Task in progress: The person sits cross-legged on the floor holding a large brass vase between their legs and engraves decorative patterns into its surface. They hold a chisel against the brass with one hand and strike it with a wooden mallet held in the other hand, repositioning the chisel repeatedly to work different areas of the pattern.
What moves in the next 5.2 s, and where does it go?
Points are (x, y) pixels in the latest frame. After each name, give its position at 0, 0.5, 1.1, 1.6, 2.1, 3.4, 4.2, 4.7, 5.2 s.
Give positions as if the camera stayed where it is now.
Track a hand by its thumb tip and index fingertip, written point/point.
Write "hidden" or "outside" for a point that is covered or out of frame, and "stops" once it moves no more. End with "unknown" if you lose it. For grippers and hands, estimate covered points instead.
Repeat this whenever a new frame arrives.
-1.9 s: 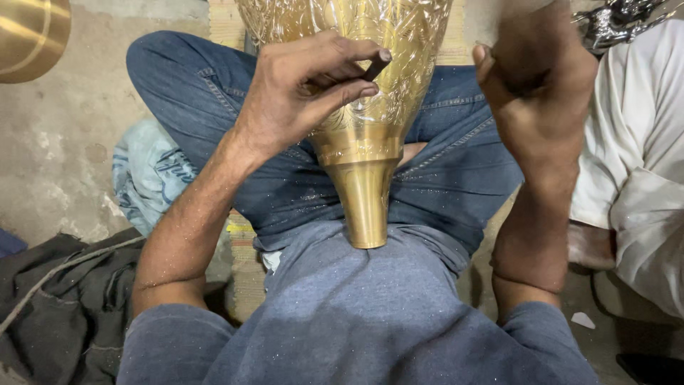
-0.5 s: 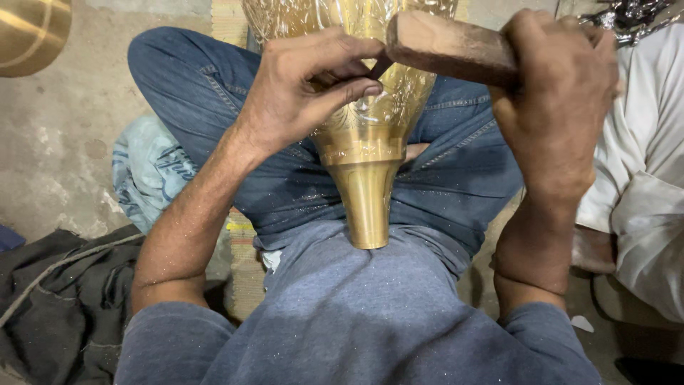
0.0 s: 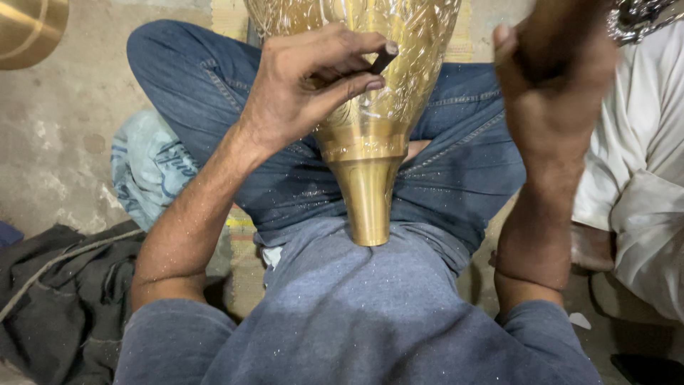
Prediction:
small dark metal chisel: (382, 61) (383, 57) (384, 61) (383, 61) (382, 63) (417, 42) stops
wooden stick mallet: (561, 32) (594, 35) (484, 49) (588, 31) (522, 42) (452, 59) (509, 53) (552, 48) (541, 51)
left hand: (376, 83)/(385, 42) (375, 78)/(380, 41) (374, 83)/(380, 46) (376, 84)/(379, 45) (375, 86)/(382, 43) (414, 64)/(420, 13) (407, 65)/(412, 21) (410, 65)/(416, 25) (410, 64)/(417, 22)
right hand: (497, 62)/(520, 42) (512, 37)/(532, 18) (503, 55)/(515, 51) (499, 53)/(522, 43) (486, 64)/(508, 48) (464, 101)/(495, 60) unknown

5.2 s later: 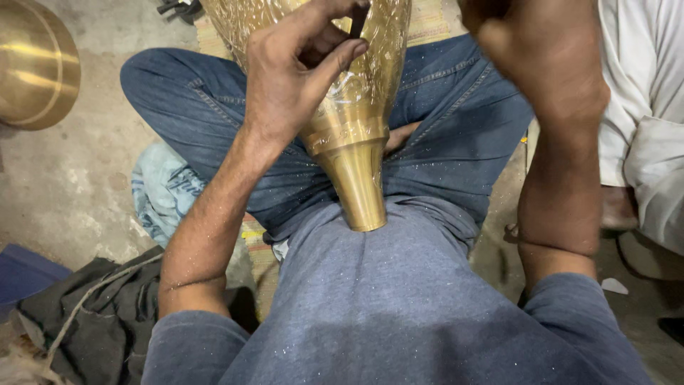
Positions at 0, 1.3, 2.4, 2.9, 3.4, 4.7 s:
small dark metal chisel: (358, 22) (353, 24) (349, 23) (350, 17) (347, 19) (344, 18)
wooden stick mallet: (486, 9) (473, 7) (431, 4) (474, 0) (479, 0) (462, 0)
left hand: (360, 47)/(354, 7) (355, 47)/(347, 6) (352, 45)/(345, 4) (350, 44)/(344, 3) (350, 44)/(343, 0) (344, 44)/(337, 5)
right hand: (498, 12)/(501, 8) (476, 13)/(482, 11) (465, 14)/(485, 6) (481, 9)/outside (460, 14)/outside (471, 11)/(477, 5)

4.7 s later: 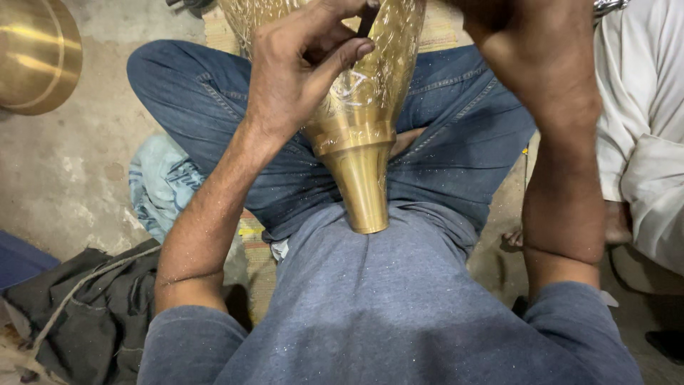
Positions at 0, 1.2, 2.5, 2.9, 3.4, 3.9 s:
small dark metal chisel: (367, 21) (360, 22) (356, 22) (353, 26) (354, 19) (353, 18)
wooden stick mallet: (483, 11) (484, 6) (480, 2) (432, 1) outside outside
right hand: (490, 22)/(497, 17) (471, 19)/(487, 8) (462, 12)/outside (456, 16)/outside (466, 13)/outside (454, 8)/outside

